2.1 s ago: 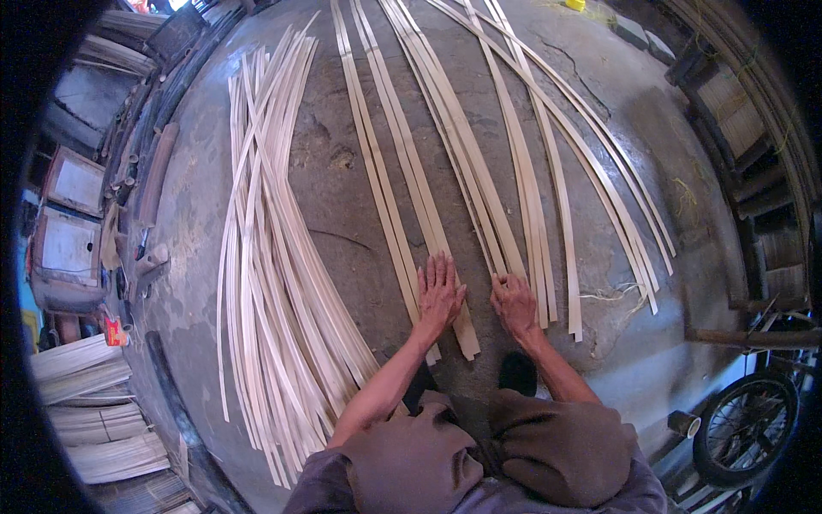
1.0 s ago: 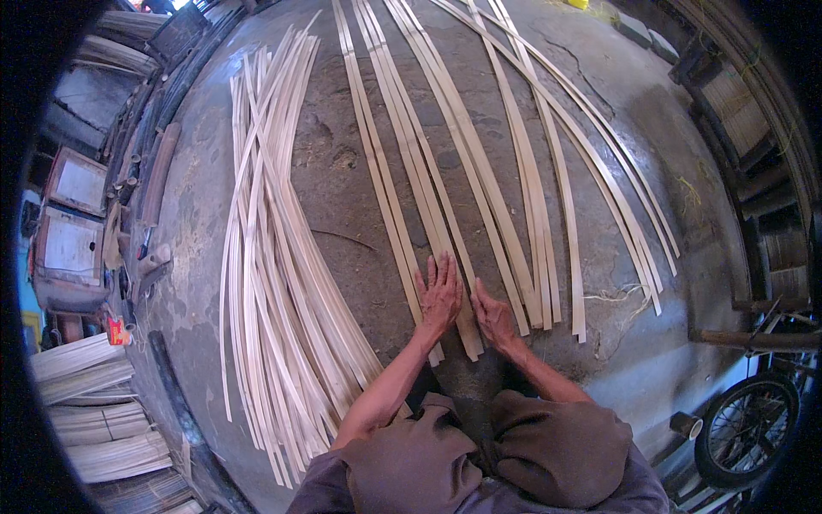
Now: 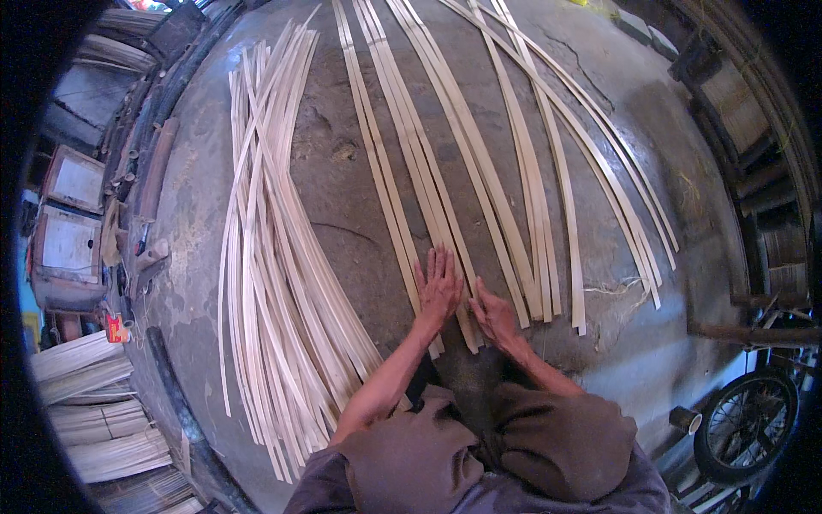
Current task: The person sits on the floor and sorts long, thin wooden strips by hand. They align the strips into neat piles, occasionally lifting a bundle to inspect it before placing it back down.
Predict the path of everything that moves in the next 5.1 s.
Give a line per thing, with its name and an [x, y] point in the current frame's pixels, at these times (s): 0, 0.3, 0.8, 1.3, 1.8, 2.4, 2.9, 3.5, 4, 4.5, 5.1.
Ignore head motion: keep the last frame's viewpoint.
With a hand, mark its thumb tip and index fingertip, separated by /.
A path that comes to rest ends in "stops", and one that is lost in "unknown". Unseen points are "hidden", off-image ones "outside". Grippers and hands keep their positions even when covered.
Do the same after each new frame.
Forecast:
long thin wooden strip: [408, 159] [408, 159] [399, 157] [391, 160] [390, 167] [387, 158] stops
long thin wooden strip: [467, 159] [467, 159] [467, 159] [467, 159] [467, 159] [473, 163] [458, 149] [445, 153] [446, 152] [438, 153] [423, 153]
left hand: [459, 277]/[448, 250] [457, 276]/[444, 249] [424, 259]/[409, 235] [417, 263]/[408, 239] [415, 263]/[404, 237] [447, 258]/[431, 232] [463, 267]/[452, 238] [461, 269]/[449, 241] [462, 268]/[451, 242] [459, 269]/[448, 243] [440, 263]/[424, 238]
right hand: [471, 301]/[479, 275] [480, 299]/[487, 276] [443, 290]/[448, 270] [434, 297]/[436, 274] [434, 302]/[433, 276] [504, 280]/[511, 260] [503, 288]/[510, 267] [493, 294]/[504, 271] [500, 294]/[503, 268] [487, 284]/[493, 264] [466, 285]/[470, 266]

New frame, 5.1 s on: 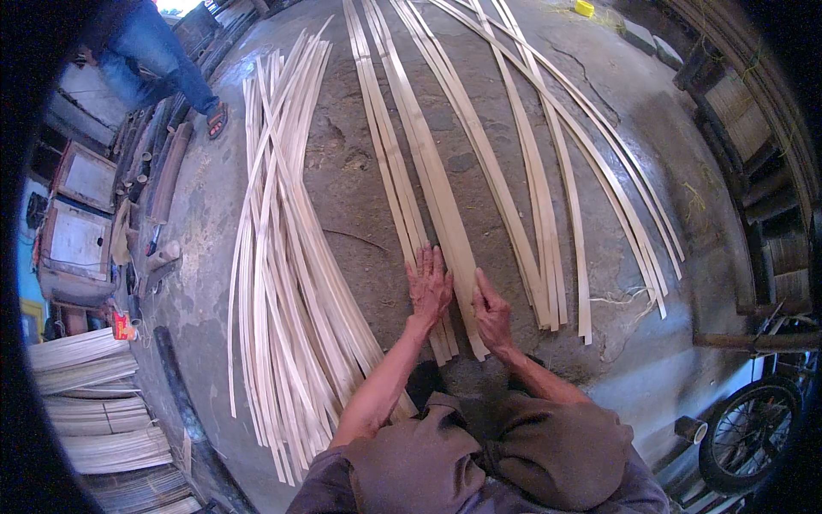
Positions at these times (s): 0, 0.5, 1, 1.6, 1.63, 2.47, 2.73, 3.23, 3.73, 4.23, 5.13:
left hand: [450, 273]/[435, 248] [443, 274]/[429, 249] stops
right hand: [475, 295]/[480, 276] [469, 289]/[473, 268] [458, 300]/[461, 279] [450, 311]/[456, 287] [450, 311]/[456, 287] [449, 310]/[452, 282] [450, 310]/[452, 284] [459, 310]/[458, 292] [501, 294]/[506, 273] [462, 321]/[464, 294] [470, 311]/[470, 287]

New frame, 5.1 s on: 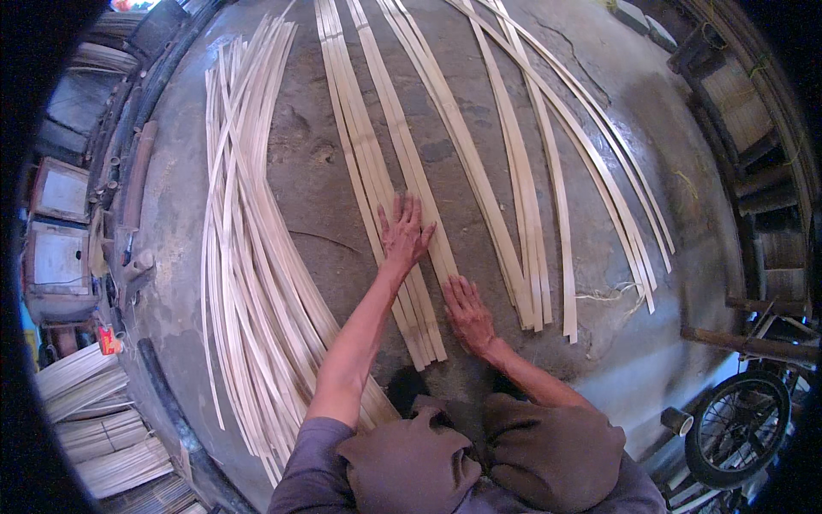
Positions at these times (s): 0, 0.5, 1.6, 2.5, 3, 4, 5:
long thin wooden strip: [416, 167] [413, 151] [413, 151] [413, 151] hidden hidden hidden
long thin wooden strip: hidden [470, 160] [424, 144] [427, 148] [418, 148] [411, 151] hidden
left hand: [431, 225]/[414, 197] [451, 256]/[436, 225] [454, 271]/[444, 243] [457, 271]/[446, 241] [444, 266]/[432, 238] [415, 256]/[404, 233] [386, 236]/[367, 219]
right hand: [448, 308]/[446, 283] [507, 272]/[520, 250] [466, 289]/[474, 267] [474, 291]/[482, 269] [462, 298]/[473, 272] [440, 304]/[448, 282] [406, 309]/[408, 282]

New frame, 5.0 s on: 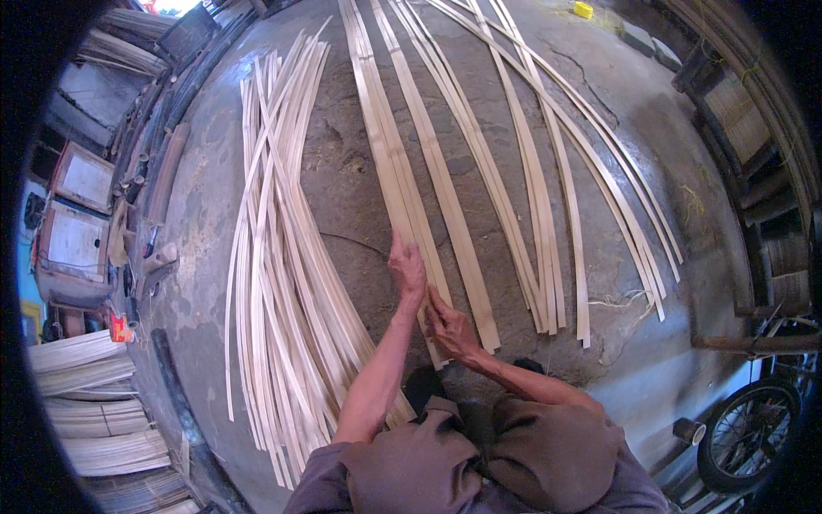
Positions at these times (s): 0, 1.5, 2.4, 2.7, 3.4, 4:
long thin wooden strip: [380, 167] [361, 170] [370, 171] stops
long thin wooden strip: [482, 164] [482, 164] [482, 164] [482, 164] [482, 163] [455, 167]
left hand: [411, 244]/[394, 227] [384, 257]/[381, 250] [398, 258]/[381, 244] [403, 259]/[383, 244] [487, 289]/[478, 259] [484, 286]/[473, 257]
right hand: [428, 311]/[431, 287] [413, 331]/[418, 302] [422, 331]/[426, 308] [485, 301]/[489, 284] [528, 289]/[539, 270] [498, 295]/[502, 277]

